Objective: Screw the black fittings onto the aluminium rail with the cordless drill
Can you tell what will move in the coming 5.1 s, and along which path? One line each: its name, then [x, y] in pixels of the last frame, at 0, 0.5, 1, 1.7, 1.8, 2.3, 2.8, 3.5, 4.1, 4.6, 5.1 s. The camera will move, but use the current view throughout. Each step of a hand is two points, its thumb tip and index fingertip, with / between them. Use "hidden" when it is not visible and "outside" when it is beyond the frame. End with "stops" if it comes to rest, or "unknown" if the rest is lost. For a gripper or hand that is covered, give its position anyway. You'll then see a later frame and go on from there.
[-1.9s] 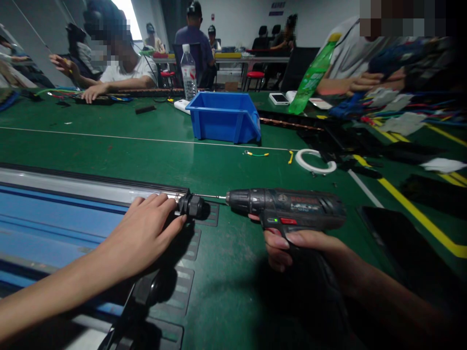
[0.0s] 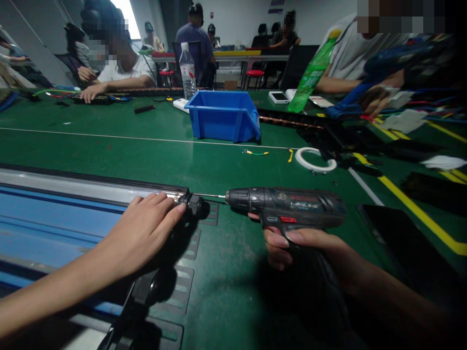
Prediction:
right hand: [287, 232]/[260, 214] [288, 233]/[261, 215] [288, 232]/[262, 218] [287, 233]/[265, 223] [288, 232]/[266, 222] [288, 233]/[261, 217] [288, 232]/[260, 215] [285, 231]/[257, 217] [286, 228]/[261, 213] [290, 228]/[269, 221] unknown

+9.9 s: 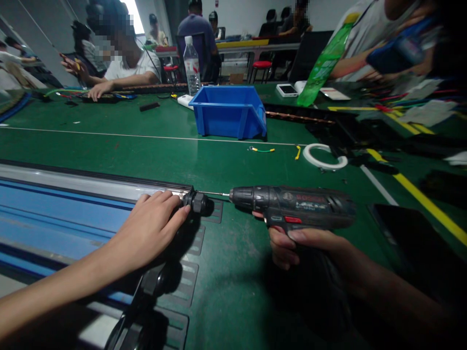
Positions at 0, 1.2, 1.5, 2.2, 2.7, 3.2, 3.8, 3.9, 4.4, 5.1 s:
right hand: [290, 232]/[262, 216] [296, 237]/[270, 221] [295, 234]/[268, 218] [295, 236]/[271, 221] [295, 233]/[270, 219] [294, 234]/[270, 218] stops

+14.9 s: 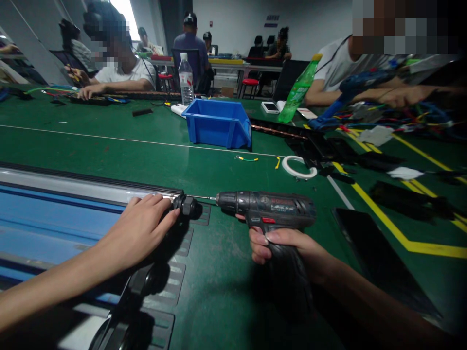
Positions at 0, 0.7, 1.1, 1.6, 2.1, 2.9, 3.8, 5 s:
right hand: [268, 234]/[247, 219] [272, 237]/[260, 232] [270, 236]/[257, 231] [271, 240]/[252, 230] [269, 244]/[245, 227] [269, 236]/[247, 217] [268, 236]/[249, 224] [267, 231]/[248, 220]

